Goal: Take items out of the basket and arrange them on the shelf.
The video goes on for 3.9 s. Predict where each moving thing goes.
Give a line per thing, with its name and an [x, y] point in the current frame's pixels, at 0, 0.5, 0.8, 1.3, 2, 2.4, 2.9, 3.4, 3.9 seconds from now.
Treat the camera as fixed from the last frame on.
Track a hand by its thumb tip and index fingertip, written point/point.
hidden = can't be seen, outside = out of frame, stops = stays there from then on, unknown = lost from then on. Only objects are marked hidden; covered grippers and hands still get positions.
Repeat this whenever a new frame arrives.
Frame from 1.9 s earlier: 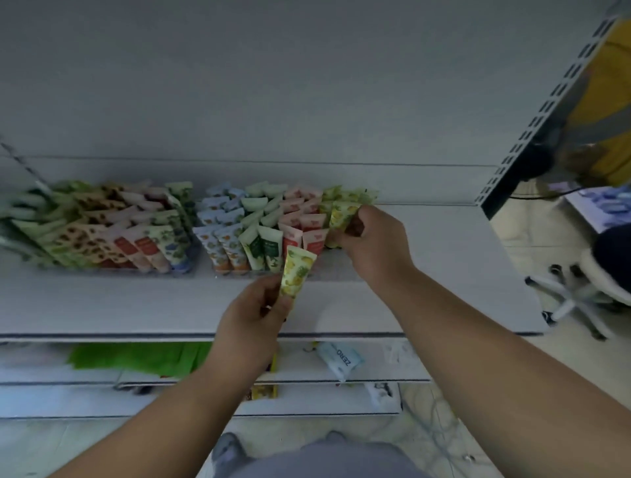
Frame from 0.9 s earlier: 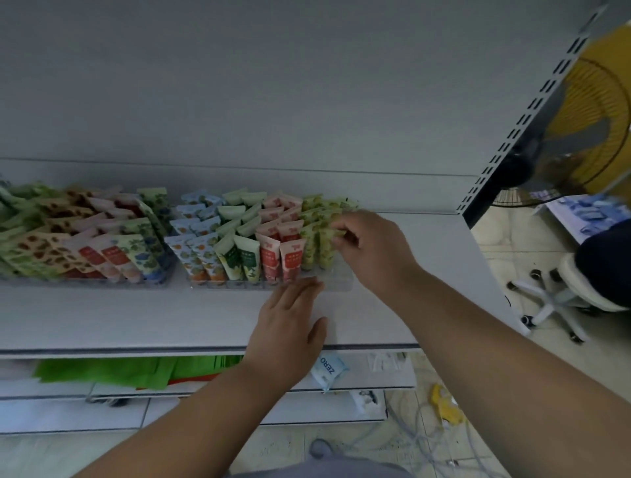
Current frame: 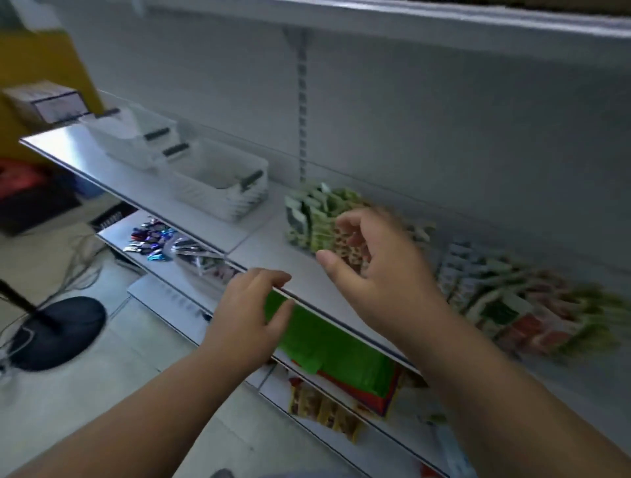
yellow lemon-print cream tube: hidden hidden hidden hidden [185, 153] [173, 127] [174, 129] [230, 197] [414, 376]
yellow lemon-print cream tube: hidden hidden hidden hidden hidden [218, 192] [209, 163] [211, 181] [334, 310]
left hand: [292, 302]/[290, 278] [146, 216]/[151, 200] [152, 164]/[156, 154] [152, 154]/[158, 142] [156, 152]/[158, 143] [213, 181]/[223, 187] [206, 157]/[209, 159] [221, 161]/[231, 170] [368, 311]/[371, 302]
right hand: [318, 251]/[330, 221] [171, 160]/[181, 149] [201, 155]/[205, 148] [180, 172]/[186, 180] [180, 117]/[193, 161] [165, 95]/[198, 145] [169, 99]/[194, 142] [245, 187]/[234, 192] [445, 349]/[433, 346]

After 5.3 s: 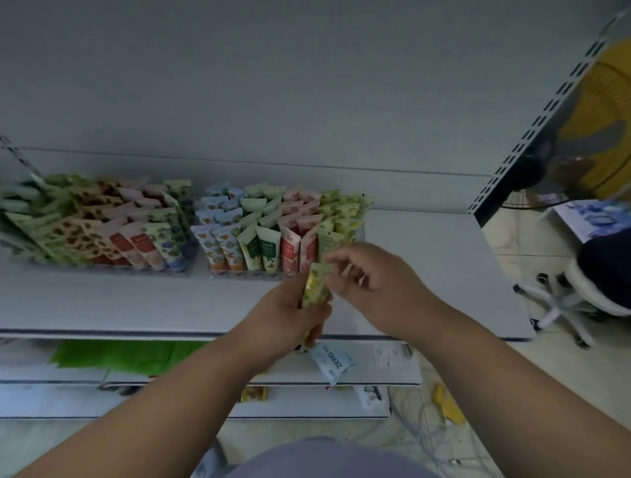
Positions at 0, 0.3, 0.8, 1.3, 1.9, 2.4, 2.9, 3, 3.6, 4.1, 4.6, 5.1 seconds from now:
yellow lemon-print cream tube: [314, 289] [355, 254] [347, 256] hidden hidden hidden hidden hidden hidden hidden [345, 252] [345, 252]
green and blue blueberry cream tube: hidden hidden hidden hidden hidden outside outside outside outside outside outside [289, 376]
green and blue blueberry cream tube: hidden hidden hidden hidden hidden hidden outside outside outside outside outside [214, 354]
left hand: [327, 305]/[328, 300] [326, 295]/[321, 273] [324, 300]/[322, 273] [88, 332]/[84, 308] outside outside outside outside outside outside outside [238, 361]/[256, 343]
right hand: [324, 277]/[322, 266] [363, 248]/[370, 245] [350, 248]/[358, 224] [17, 270]/[36, 224] outside outside outside outside outside outside outside [306, 347]/[300, 356]

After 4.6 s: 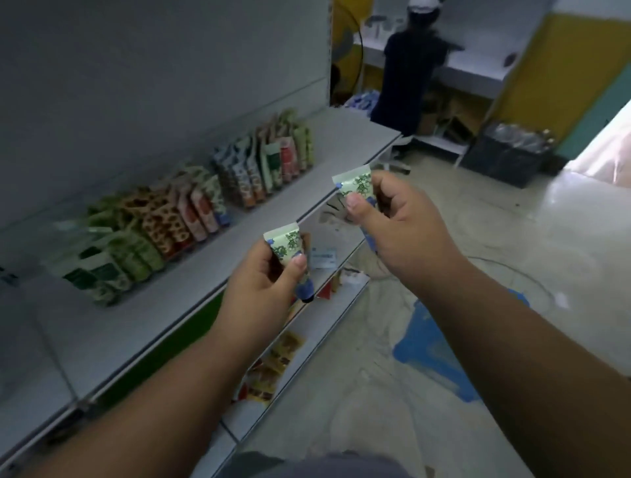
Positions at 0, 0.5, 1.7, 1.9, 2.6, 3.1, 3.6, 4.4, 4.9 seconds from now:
green and blue blueberry cream tube: [360, 202] [377, 115] [319, 100] [319, 100] hidden hidden hidden hidden hidden
green and blue blueberry cream tube: [291, 258] [339, 154] [335, 124] [334, 111] [316, 114] [319, 110] hidden hidden hidden
left hand: [304, 256]/[305, 244] [348, 150]/[346, 142] [340, 128]/[337, 136] [335, 143]/[330, 139] [328, 166]/[320, 160] [325, 162]/[315, 159] [223, 307]/[205, 299] outside outside
right hand: [349, 191]/[343, 196] [369, 112]/[370, 117] [333, 121]/[334, 120] [330, 101]/[332, 102] [313, 105]/[315, 108] [314, 109]/[307, 103] [189, 222]/[163, 208] outside outside

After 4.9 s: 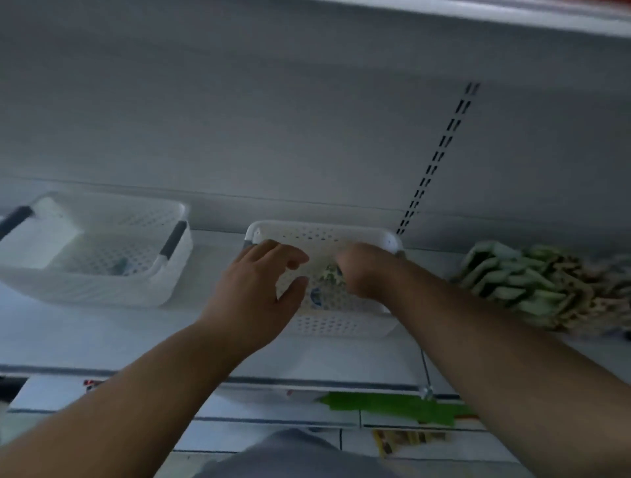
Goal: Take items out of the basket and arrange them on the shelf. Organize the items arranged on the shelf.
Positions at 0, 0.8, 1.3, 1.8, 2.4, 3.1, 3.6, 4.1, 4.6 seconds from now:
green and blue blueberry cream tube: [335, 275] outside outside outside outside hidden hidden hidden hidden
left hand: [303, 278]/[304, 260] [606, 422]/[592, 357] outside outside outside outside [601, 317]/[589, 300] [481, 233]/[483, 226] [479, 237]/[477, 236]
right hand: [354, 278]/[352, 279] [601, 361]/outside outside outside outside outside outside/[625, 273] [506, 247]/[504, 244] [504, 249]/[500, 245]

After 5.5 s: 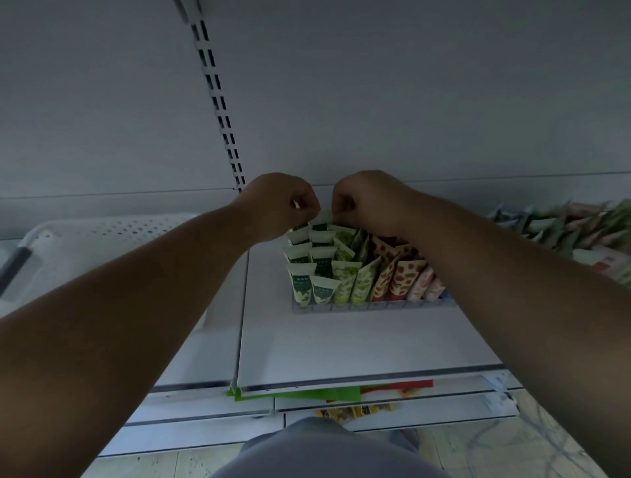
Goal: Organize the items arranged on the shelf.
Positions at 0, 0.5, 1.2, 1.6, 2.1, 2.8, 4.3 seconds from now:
left hand: [313, 211]/[315, 210] [327, 205]/[330, 200] [338, 209]/[342, 206] [339, 209]/[342, 206] [360, 208]/[360, 204] [367, 208]/[368, 205] [390, 199]/[397, 196]
right hand: [333, 219]/[336, 214] [360, 203]/[358, 199] [360, 209]/[356, 215] [360, 210]/[357, 213] [383, 209]/[377, 200] [389, 203]/[390, 200] [426, 208]/[421, 204]

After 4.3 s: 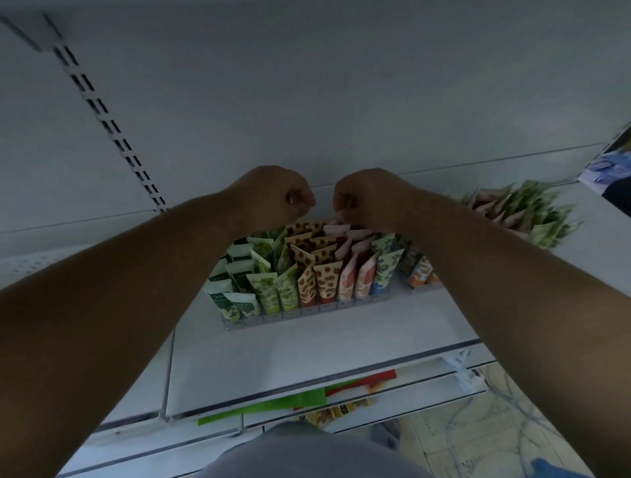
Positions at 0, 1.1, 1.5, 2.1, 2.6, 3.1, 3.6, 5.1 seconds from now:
dark green and white cream tube: hidden hidden hidden hidden hidden [224, 237] [237, 238] [240, 238]
left hand: [306, 204]/[314, 201] [327, 211]/[336, 206] [352, 210]/[351, 208] [338, 204]/[340, 195] [209, 228]/[219, 223] [214, 239]/[221, 237] [225, 237]/[229, 228] [219, 241]/[230, 239]
right hand: [343, 209]/[339, 206] [354, 203]/[352, 201] [377, 206]/[375, 204] [364, 202]/[360, 194] [263, 219]/[260, 214] [234, 245]/[236, 240] [252, 223]/[256, 221] [255, 241]/[260, 238]

